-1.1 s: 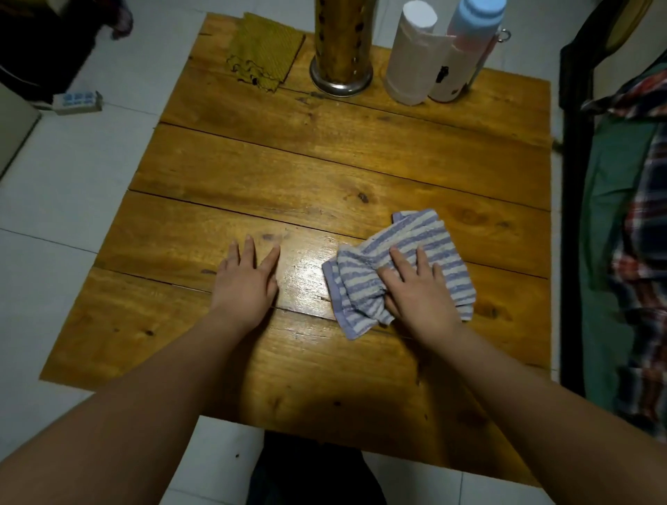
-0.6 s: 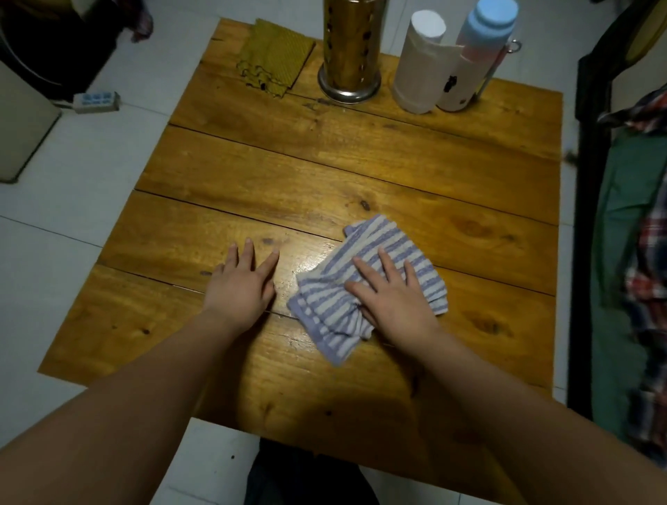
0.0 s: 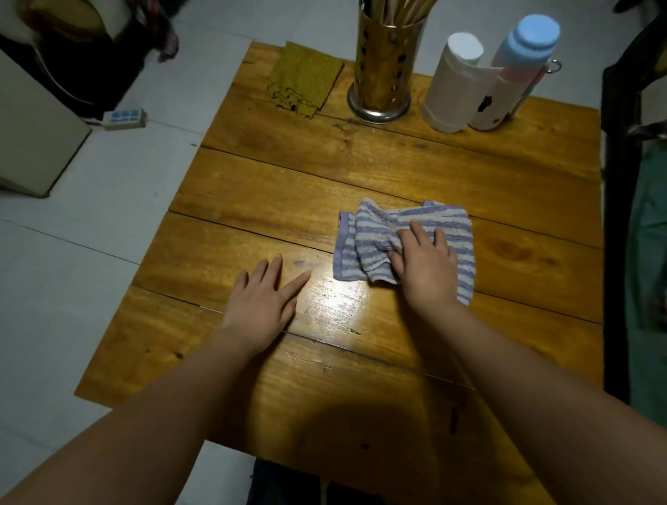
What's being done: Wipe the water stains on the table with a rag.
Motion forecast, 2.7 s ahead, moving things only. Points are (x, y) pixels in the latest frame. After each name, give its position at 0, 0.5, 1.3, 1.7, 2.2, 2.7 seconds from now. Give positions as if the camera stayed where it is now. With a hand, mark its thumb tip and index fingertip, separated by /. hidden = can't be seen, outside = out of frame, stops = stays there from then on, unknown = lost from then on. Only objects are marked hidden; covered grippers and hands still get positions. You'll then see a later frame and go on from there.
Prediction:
blue and white striped rag: (404, 248) (401, 252) (381, 237) (313, 162) (285, 79) (290, 91)
left hand: (296, 295)/(308, 263) (330, 234)/(320, 231) (342, 212)/(335, 215) (273, 142)/(269, 140) (245, 59)/(245, 62) (245, 92)/(242, 67)
right hand: (391, 249)/(400, 231) (448, 243)/(464, 231) (426, 237)/(442, 230) (357, 159)/(372, 137) (328, 93)/(327, 71) (325, 117)/(334, 92)

